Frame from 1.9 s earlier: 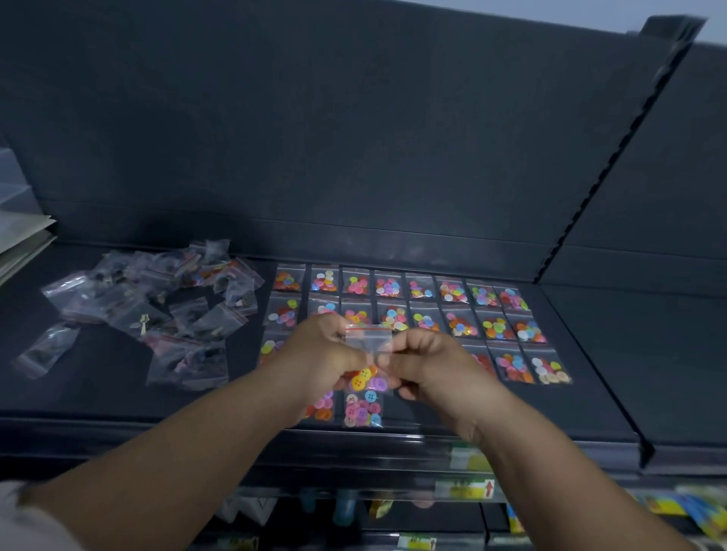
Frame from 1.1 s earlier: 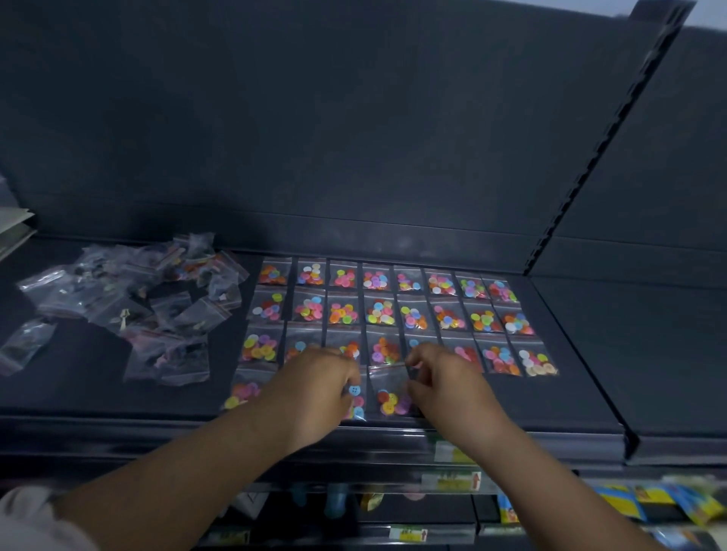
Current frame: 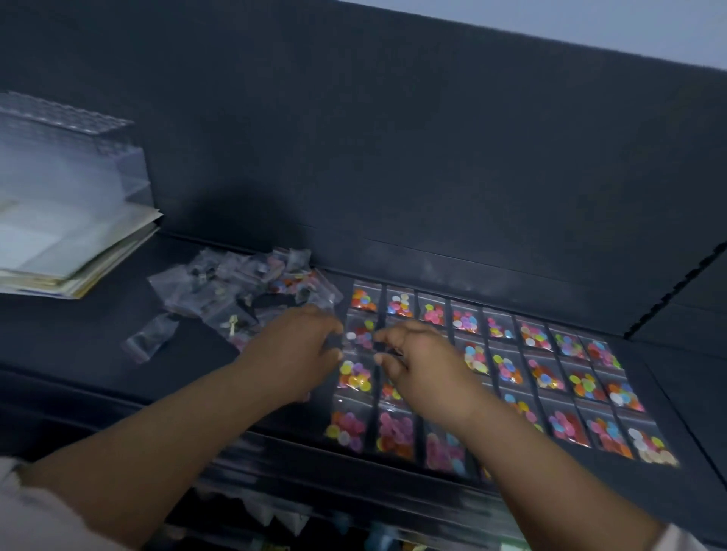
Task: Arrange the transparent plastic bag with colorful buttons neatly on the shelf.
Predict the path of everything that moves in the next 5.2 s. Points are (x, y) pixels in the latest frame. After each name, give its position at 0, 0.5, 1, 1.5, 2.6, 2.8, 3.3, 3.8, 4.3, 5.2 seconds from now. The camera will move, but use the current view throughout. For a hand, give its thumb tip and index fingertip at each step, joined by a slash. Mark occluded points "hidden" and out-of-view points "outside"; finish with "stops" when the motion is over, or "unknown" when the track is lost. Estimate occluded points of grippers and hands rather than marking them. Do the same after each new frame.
clear bag of colorful buttons: (295, 283) (295, 283) (295, 283) (299, 286) (362, 292) (420, 328) (549, 434) (548, 469) (535, 471) (536, 473)
clear bag of colorful buttons: hidden (274, 266) (274, 266) (280, 269) (325, 279) (365, 296) (442, 341) (473, 369) (492, 379) (575, 436)
left hand: (341, 346)/(342, 328) (254, 290)/(266, 268) (259, 282)/(264, 269) (278, 270)/(272, 271) (312, 289)/(317, 266) (357, 300)/(361, 290) (444, 350)/(441, 337) (483, 384)/(487, 378) (506, 393)/(507, 387) (559, 444)/(560, 426)
right hand: (377, 347)/(368, 327) (297, 297)/(295, 278) (263, 304)/(263, 315) (314, 285)/(324, 288) (379, 280)/(378, 278) (439, 307)/(441, 306) (553, 401)/(558, 408) (567, 447)/(556, 433) (554, 478)/(548, 480) (600, 449)/(606, 453)

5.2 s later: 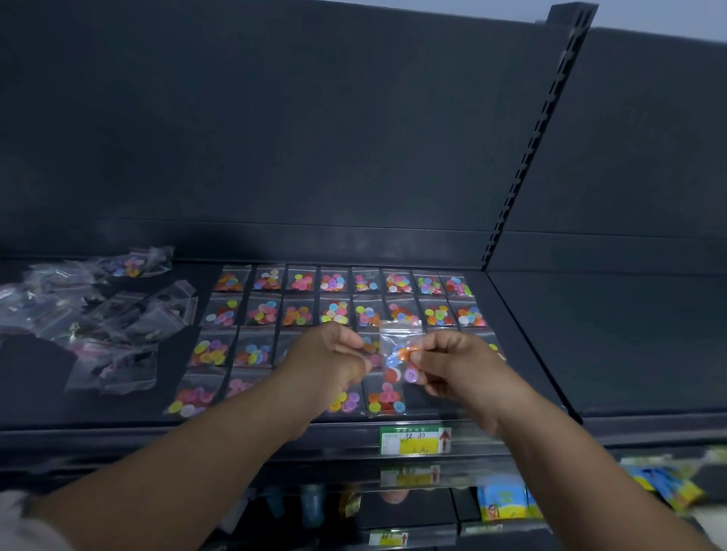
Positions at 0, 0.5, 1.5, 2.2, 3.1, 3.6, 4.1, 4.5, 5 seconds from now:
clear bag of colorful buttons: (401, 353) (425, 392) (418, 394) hidden hidden hidden hidden hidden hidden
clear bag of colorful buttons: (128, 266) (128, 266) (128, 266) (128, 266) (128, 266) (133, 270) (108, 285) (70, 256) (23, 261)
left hand: (370, 360)/(368, 344) (360, 379)/(359, 380) (342, 385)/(349, 384) (281, 334)/(284, 302) (82, 257)/(89, 252) (128, 264)/(133, 267) (104, 276)/(99, 273) (61, 245)/(50, 245) (17, 253)/outside
right hand: (408, 356)/(406, 357) (437, 383)/(448, 377) (423, 396)/(414, 391) (347, 335)/(340, 302) (127, 271)/(136, 260) (157, 270)/(159, 262) (123, 297)/(128, 292) (67, 356)/(86, 322) (104, 277)/(90, 275)

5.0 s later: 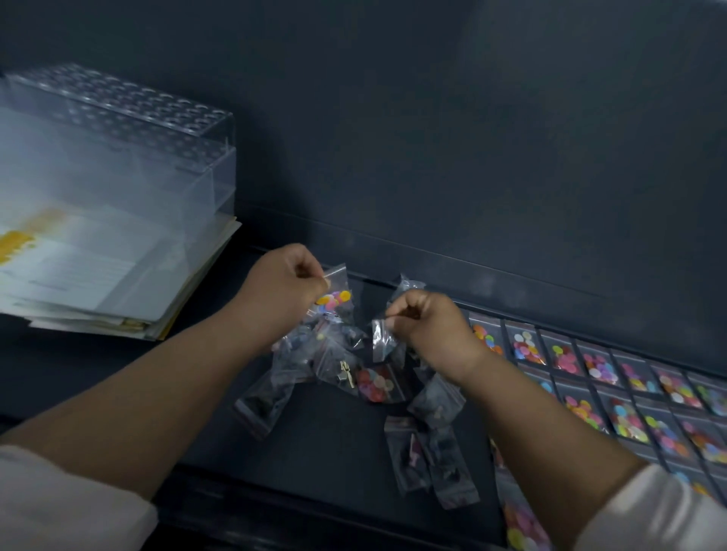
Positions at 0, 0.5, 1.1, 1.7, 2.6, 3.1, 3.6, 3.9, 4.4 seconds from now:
clear bag of colorful buttons: (333, 294) (339, 313) (354, 321) (541, 396) outside outside outside outside outside
clear bag of mostly red buttons: (377, 384) (372, 386) (409, 341) (679, 425) outside outside outside outside outside
left hand: (325, 283)/(320, 285) (331, 290)/(328, 292) (354, 299)/(351, 299) (557, 367)/(569, 374) outside outside outside outside outside
right hand: (388, 321)/(389, 323) (382, 379)/(373, 360) (396, 356)/(407, 340) (614, 396)/(629, 401) outside outside outside outside outside

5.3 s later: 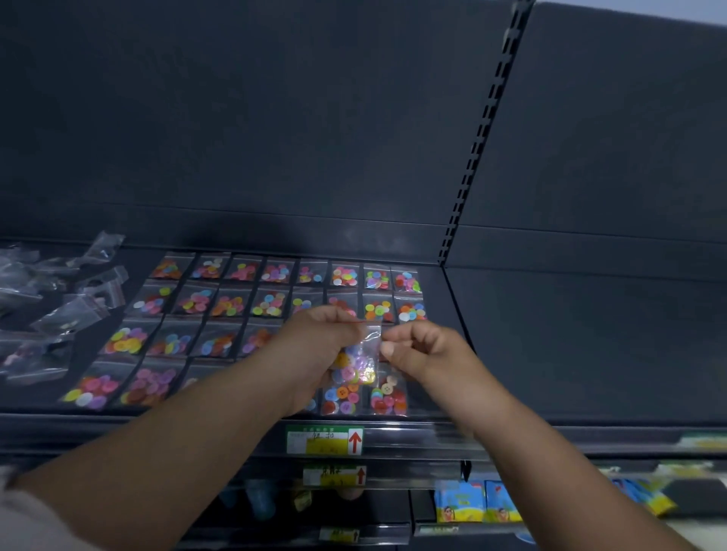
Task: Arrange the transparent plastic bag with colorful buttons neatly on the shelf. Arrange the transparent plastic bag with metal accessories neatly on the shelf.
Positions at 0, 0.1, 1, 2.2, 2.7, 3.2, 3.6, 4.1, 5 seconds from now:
clear bag of colorful buttons: (358, 357) (373, 358) (428, 393) (426, 401) stops
clear bag with dark metal accessory: hidden hidden hidden hidden (33, 359) (33, 359) (33, 359) (24, 360) (13, 321)
left hand: (366, 331)/(368, 329) (384, 330)/(384, 328) (392, 376)/(397, 371) (382, 367)/(386, 353) (257, 325)/(255, 289) (35, 324)/(38, 295) outside (4, 339)/(4, 345) outside
right hand: (380, 347)/(378, 346) (382, 354)/(383, 352) (441, 382)/(451, 371) (416, 355)/(410, 352) (303, 320)/(297, 291) (94, 318)/(98, 295) (33, 324)/(41, 322) (45, 340)/(37, 333) (36, 313)/(39, 298)

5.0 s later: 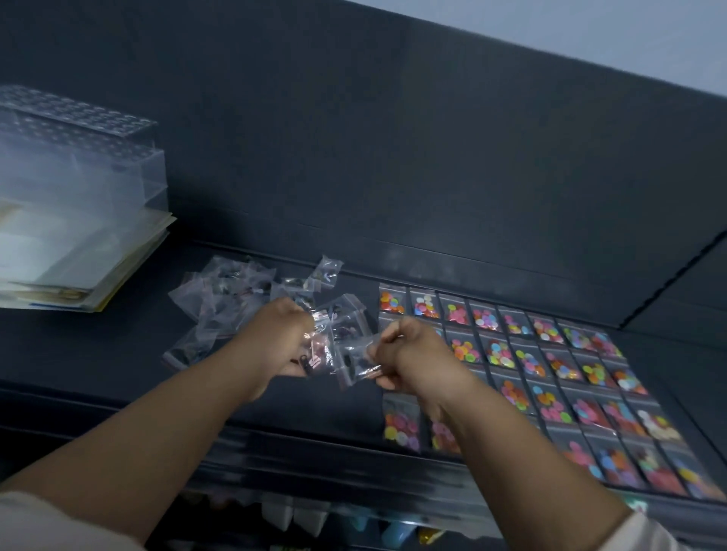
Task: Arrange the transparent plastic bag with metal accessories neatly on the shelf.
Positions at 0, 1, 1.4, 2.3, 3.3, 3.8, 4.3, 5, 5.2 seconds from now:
clear bag with pink metal accessory: (319, 347) outside outside outside (714, 360) (704, 355) (701, 352) (694, 359) (694, 359)
clear bag with dark metal accessory: (359, 359) outside outside outside outside (720, 362) (720, 359) (723, 363) (724, 364)
left hand: (310, 322)/(315, 323) outside outside outside (715, 358)/(698, 328) outside/(705, 348) outside/(703, 345) outside/(722, 342) outside/(712, 358)
right hand: (369, 352)/(377, 339) outside outside outside outside outside/(716, 378) outside/(706, 357) outside outside

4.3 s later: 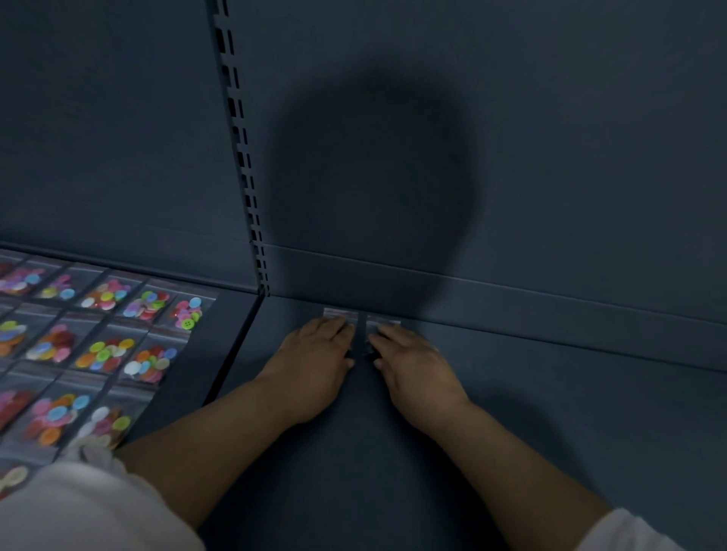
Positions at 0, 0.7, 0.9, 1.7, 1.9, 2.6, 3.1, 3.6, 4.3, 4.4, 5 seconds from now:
left hand: (355, 353)/(354, 312) (296, 361)/(288, 305) (195, 387)/(189, 329) outside outside outside outside outside outside outside outside
right hand: (374, 357)/(369, 329) (323, 361)/(322, 324) (235, 370)/(246, 318) outside outside outside outside outside outside outside outside

